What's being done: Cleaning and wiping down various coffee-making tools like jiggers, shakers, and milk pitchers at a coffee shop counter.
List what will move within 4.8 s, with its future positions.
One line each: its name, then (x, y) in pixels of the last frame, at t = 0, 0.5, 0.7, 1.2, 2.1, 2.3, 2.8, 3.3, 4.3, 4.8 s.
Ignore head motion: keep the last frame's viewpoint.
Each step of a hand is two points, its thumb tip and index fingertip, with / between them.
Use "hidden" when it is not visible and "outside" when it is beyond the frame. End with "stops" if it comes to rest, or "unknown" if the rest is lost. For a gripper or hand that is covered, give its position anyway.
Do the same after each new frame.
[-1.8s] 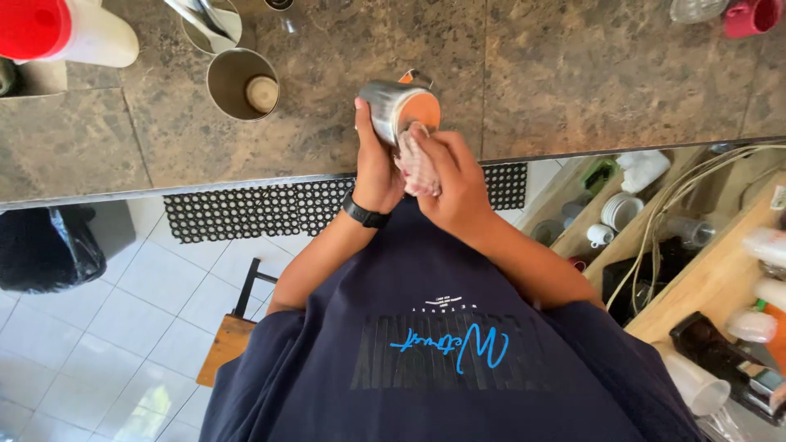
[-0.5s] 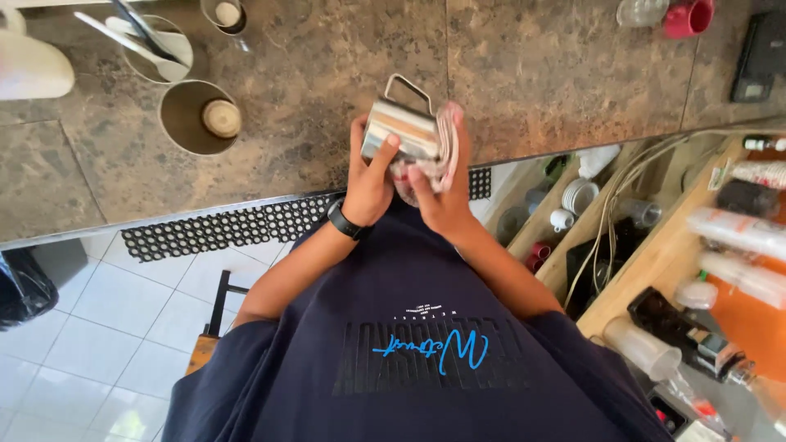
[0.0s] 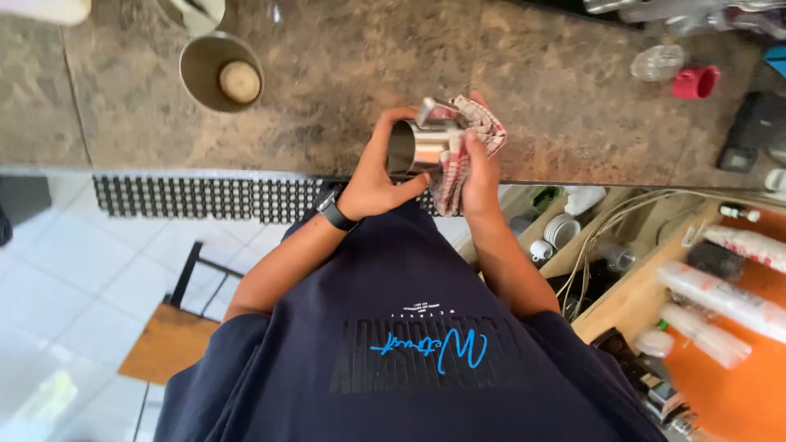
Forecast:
steel milk pitcher with handle: (421, 147) (439, 146) (440, 166) (467, 154) (403, 150) (402, 126) (414, 70) (422, 26) outside outside
red and white checked cloth: (467, 145) (469, 161) (487, 174) (510, 160) (425, 160) (420, 171) (432, 96) (446, 104) outside outside
left hand: (426, 175)/(416, 121) (443, 154)/(429, 123) (429, 151)/(405, 135) (456, 156)/(453, 131) (404, 121)/(388, 108) (397, 98)/(365, 81) (394, 62)/(399, 50) outside outside outside
right hand: (469, 129)/(465, 134) (450, 174)/(451, 162) (444, 193)/(490, 134) (482, 169)/(496, 134) (418, 174)/(423, 122) (414, 192)/(394, 141) (436, 86)/(427, 70) (414, 119)/(436, 56) outside outside

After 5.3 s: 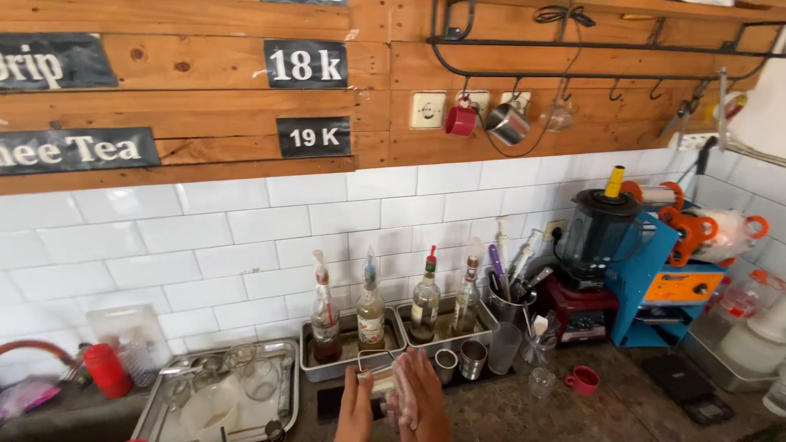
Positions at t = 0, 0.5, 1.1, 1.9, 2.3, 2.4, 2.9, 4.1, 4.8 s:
steel milk pitcher with handle: (382, 381) (418, 369) (432, 366) (433, 326) (433, 330) (426, 328) (439, 336) (376, 388) outside
red and white checked cloth: (403, 393) (445, 376) (463, 366) (457, 360) (457, 363) (456, 368) (464, 370) (408, 412) outside
left hand: (363, 374)/(365, 373) (398, 358)/(402, 358) (409, 359)/(416, 355) (432, 324)/(420, 313) (424, 326)/(414, 316) (418, 325)/(400, 316) (429, 332)/(417, 321) (373, 388)/(361, 383) (365, 438)/(338, 436)
right hand: (385, 395)/(399, 396) (435, 378)/(443, 352) (469, 369)/(453, 375) (464, 347)/(464, 333) (464, 347)/(456, 335) (457, 356)/(456, 331) (472, 360)/(458, 344) (408, 386)/(399, 391) (381, 415)/(373, 425)

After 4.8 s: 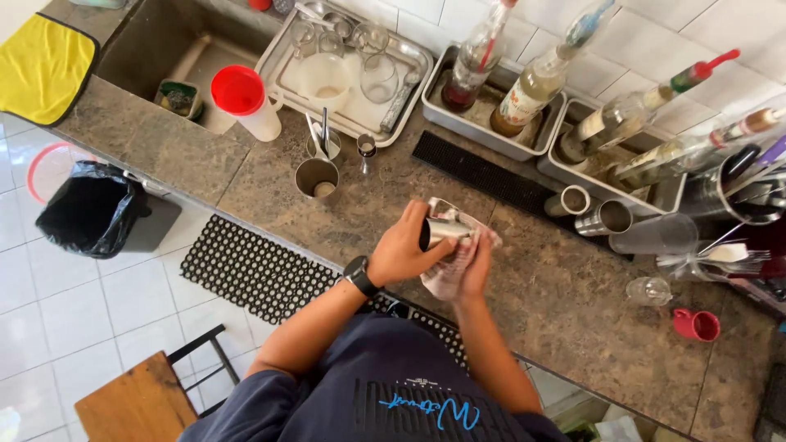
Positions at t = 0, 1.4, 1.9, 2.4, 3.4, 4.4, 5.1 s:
steel milk pitcher with handle: (445, 233) (365, 189) (361, 181) (361, 181) (353, 175) (351, 184) (351, 184)
red and white checked cloth: (454, 264) (442, 281) (443, 281) (445, 282) (446, 283) (429, 287) (410, 274)
left hand: (453, 242)/(431, 217) (379, 207)/(370, 179) (374, 194)/(366, 172) (368, 190)/(374, 174) (368, 178)/(367, 165) (428, 276)/(422, 253) (403, 259)/(413, 245)
right hand: (480, 228)/(466, 223) (453, 252)/(426, 255) (455, 251)/(425, 255) (458, 252)/(428, 255) (459, 276)/(429, 259) (470, 281)/(453, 274) (424, 274)/(439, 270)

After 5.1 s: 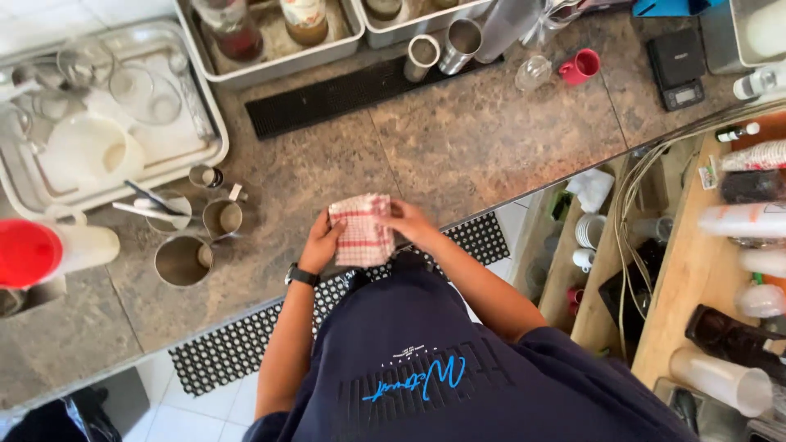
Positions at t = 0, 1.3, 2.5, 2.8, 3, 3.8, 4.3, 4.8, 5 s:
red and white checked cloth: (362, 230) (460, 161) (468, 153) (468, 153) (471, 150) (513, 123) (521, 111) (537, 116) (522, 125)
small clear glass: (533, 74) (551, 53) (557, 39) (575, 29) (586, 25) stops
small steel cup with white rim: (420, 58) (420, 58) (420, 58) (420, 58) (420, 58) (434, 34) (492, 116) (511, 134) (496, 144)
left hand: (345, 224)/(341, 204) (447, 153)/(440, 128) (454, 143)/(449, 124) (452, 142)/(447, 123) (457, 141)/(451, 121) (451, 42)/(427, 1) (487, 107)/(477, 104) (515, 134)/(510, 122) (492, 135)/(487, 128)
right hand: (372, 221)/(380, 202) (531, 68)/(558, 62) (529, 57)/(561, 37) (542, 42)/(576, 36) (549, 54)/(574, 54) (515, 133)/(514, 125) (527, 112)/(509, 109) (542, 119)/(522, 99) (516, 156)/(510, 122)

